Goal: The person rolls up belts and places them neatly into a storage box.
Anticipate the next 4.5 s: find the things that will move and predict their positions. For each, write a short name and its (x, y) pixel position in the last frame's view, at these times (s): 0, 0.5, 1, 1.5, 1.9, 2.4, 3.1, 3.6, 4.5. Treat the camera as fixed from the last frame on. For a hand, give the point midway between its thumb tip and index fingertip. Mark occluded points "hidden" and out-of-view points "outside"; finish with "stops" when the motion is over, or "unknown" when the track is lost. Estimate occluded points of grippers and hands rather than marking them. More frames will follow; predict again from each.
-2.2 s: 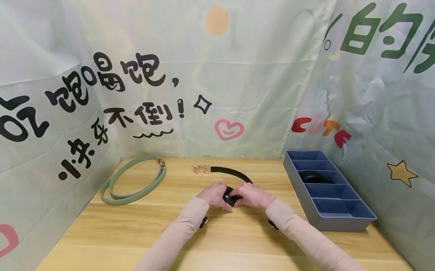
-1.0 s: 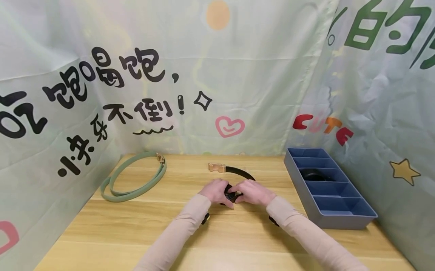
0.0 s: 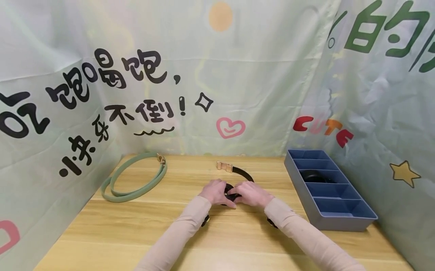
left hand: (235, 201) (233, 203) (233, 202) (233, 200) (234, 201) (233, 201) (235, 194) stops

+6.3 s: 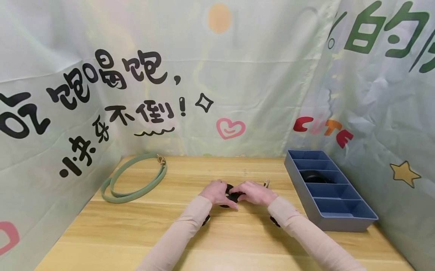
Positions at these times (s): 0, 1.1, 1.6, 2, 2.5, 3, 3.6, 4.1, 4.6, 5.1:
black belt with gold buckle: (232, 194) (231, 196) (232, 195) (232, 192) (232, 191) (232, 191) (227, 192) (226, 193) (225, 189) (232, 189)
left hand: (236, 201) (236, 203) (236, 199) (235, 196) (234, 193) (235, 191) (232, 181) (234, 182) (233, 178) (241, 180)
right hand: (236, 198) (236, 200) (237, 194) (242, 192) (238, 190) (235, 199) (236, 199) (234, 199) (238, 189) (237, 183)

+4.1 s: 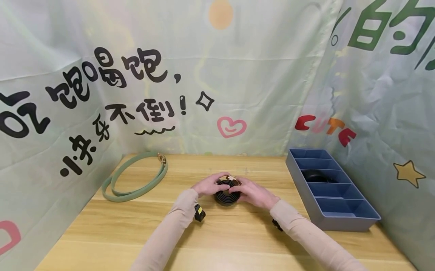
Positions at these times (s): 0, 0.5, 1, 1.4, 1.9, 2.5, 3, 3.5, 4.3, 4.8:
black belt with gold buckle: (227, 192) (226, 188) (233, 188) (234, 190) (242, 183) (249, 181) (257, 176) (275, 166) (308, 155) (308, 161)
left hand: (235, 182) (234, 178) (242, 179) (244, 181) (247, 182) (255, 184) (262, 177) (271, 173) (305, 204) (313, 210)
right hand: (235, 198) (239, 188) (238, 182) (238, 188) (248, 182) (255, 185) (259, 177) (282, 164) (316, 152) (316, 160)

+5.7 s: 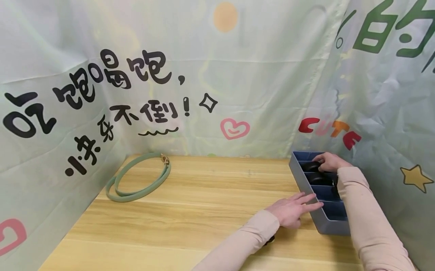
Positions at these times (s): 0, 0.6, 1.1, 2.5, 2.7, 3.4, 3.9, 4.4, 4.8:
green belt with gold buckle: (139, 177) (139, 177) (139, 177) (141, 177) (145, 178) (184, 175) (213, 180) (231, 176) (240, 178)
left hand: (316, 214) (292, 205) (262, 193) (169, 181) (175, 180) (209, 186) (233, 191) (208, 175) (220, 180)
right hand: (322, 166) (329, 164) (323, 162) (263, 193) (257, 190) (241, 186) (243, 187) (254, 178) (233, 196)

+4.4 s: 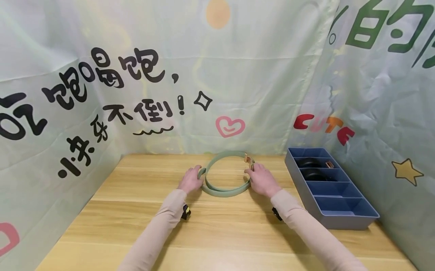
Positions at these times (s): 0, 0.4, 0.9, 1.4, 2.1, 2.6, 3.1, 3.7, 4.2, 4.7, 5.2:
green belt with gold buckle: (226, 174) (235, 176) (241, 174) (244, 175) (250, 173) stops
left hand: (204, 173) (216, 179) (217, 183) (220, 183) (226, 192) (227, 190) (228, 188) (230, 186) (228, 195) (230, 196) (231, 197)
right hand: (250, 175) (229, 194) (258, 181) (226, 194) (228, 200) (229, 197) stops

